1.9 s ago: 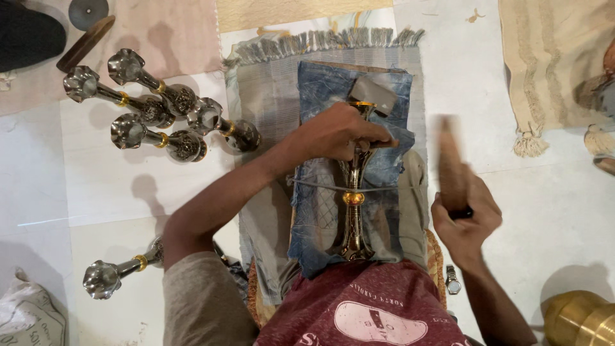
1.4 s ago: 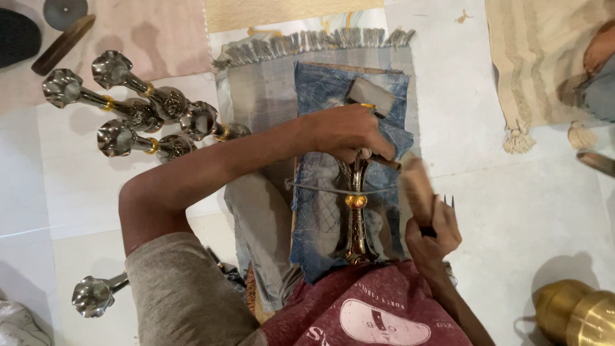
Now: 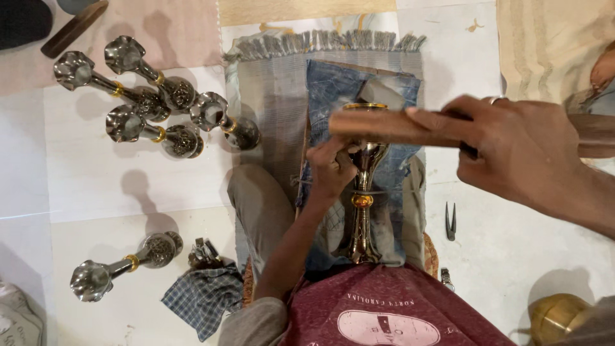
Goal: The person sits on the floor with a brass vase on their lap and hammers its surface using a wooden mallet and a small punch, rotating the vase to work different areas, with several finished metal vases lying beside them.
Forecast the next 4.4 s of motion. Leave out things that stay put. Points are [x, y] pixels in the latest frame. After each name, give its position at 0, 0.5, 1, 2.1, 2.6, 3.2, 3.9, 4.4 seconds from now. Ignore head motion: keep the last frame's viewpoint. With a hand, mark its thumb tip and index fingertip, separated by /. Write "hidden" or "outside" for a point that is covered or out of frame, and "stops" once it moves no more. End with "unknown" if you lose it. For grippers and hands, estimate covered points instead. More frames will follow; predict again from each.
wooden mallet stick: [471, 132] [364, 268] [375, 251] [421, 200] [414, 220] [444, 177] [466, 156] [421, 153]
small metal punch: [343, 141] [322, 135] [357, 138] [375, 158] [372, 170] [355, 152] [354, 148] [353, 145]
left hand: [343, 143]/[354, 131] [329, 142]/[322, 125] [348, 150]/[364, 126] [369, 155]/[384, 154] [366, 155]/[386, 169] [343, 159]/[366, 144] [335, 157]/[340, 145] [343, 151]/[355, 133]
right hand: [463, 146]/[422, 108] [376, 273]/[367, 254] [365, 265]/[365, 252] [414, 227]/[435, 191] [411, 231]/[434, 210] [452, 193]/[448, 163] [470, 173]/[416, 138] [429, 187]/[425, 139]

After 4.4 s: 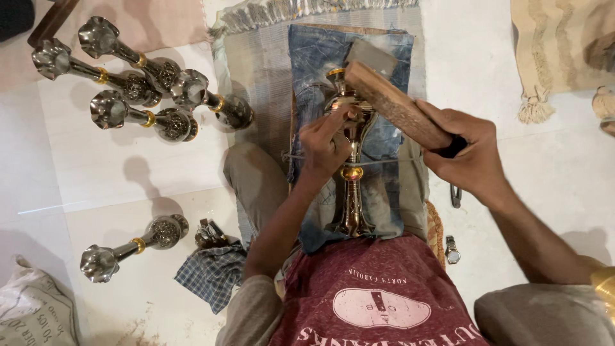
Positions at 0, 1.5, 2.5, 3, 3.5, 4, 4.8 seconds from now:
wooden mallet stick: [415, 117] [436, 194] [442, 112] [431, 120] [442, 129] [431, 154] [451, 165]
small metal punch: [346, 115] [375, 146] [351, 137] [340, 132] [355, 120] [362, 129] [361, 133]
left hand: [336, 122]/[346, 102] [370, 128]/[386, 138] [336, 136]/[340, 124] [338, 131]/[344, 114] [348, 131]/[359, 113] [346, 138]/[371, 122] [363, 134]/[377, 125]
right hand: [426, 153]/[418, 101] [428, 193]/[440, 179] [444, 133]/[391, 99] [442, 140]/[405, 99] [450, 155]/[442, 107] [445, 176]/[441, 141] [459, 177]/[451, 153]

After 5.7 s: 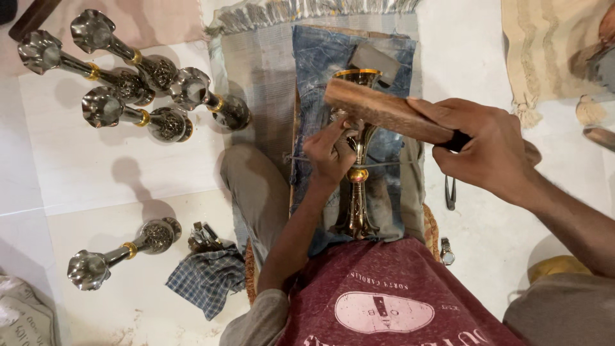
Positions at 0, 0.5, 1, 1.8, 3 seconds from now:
wooden mallet stick: [428, 122] [436, 134] [417, 142] [437, 210] [434, 125]
small metal punch: [343, 127] hidden hidden [345, 113] hidden
left hand: [340, 132]/[345, 115] [337, 136]/[349, 122] [336, 141]/[346, 135] [348, 112]/[360, 110] [331, 139]/[336, 127]
right hand: [439, 145]/[412, 98] [439, 149]/[427, 114] [436, 160]/[412, 131] [411, 206]/[416, 206] [442, 141]/[390, 111]

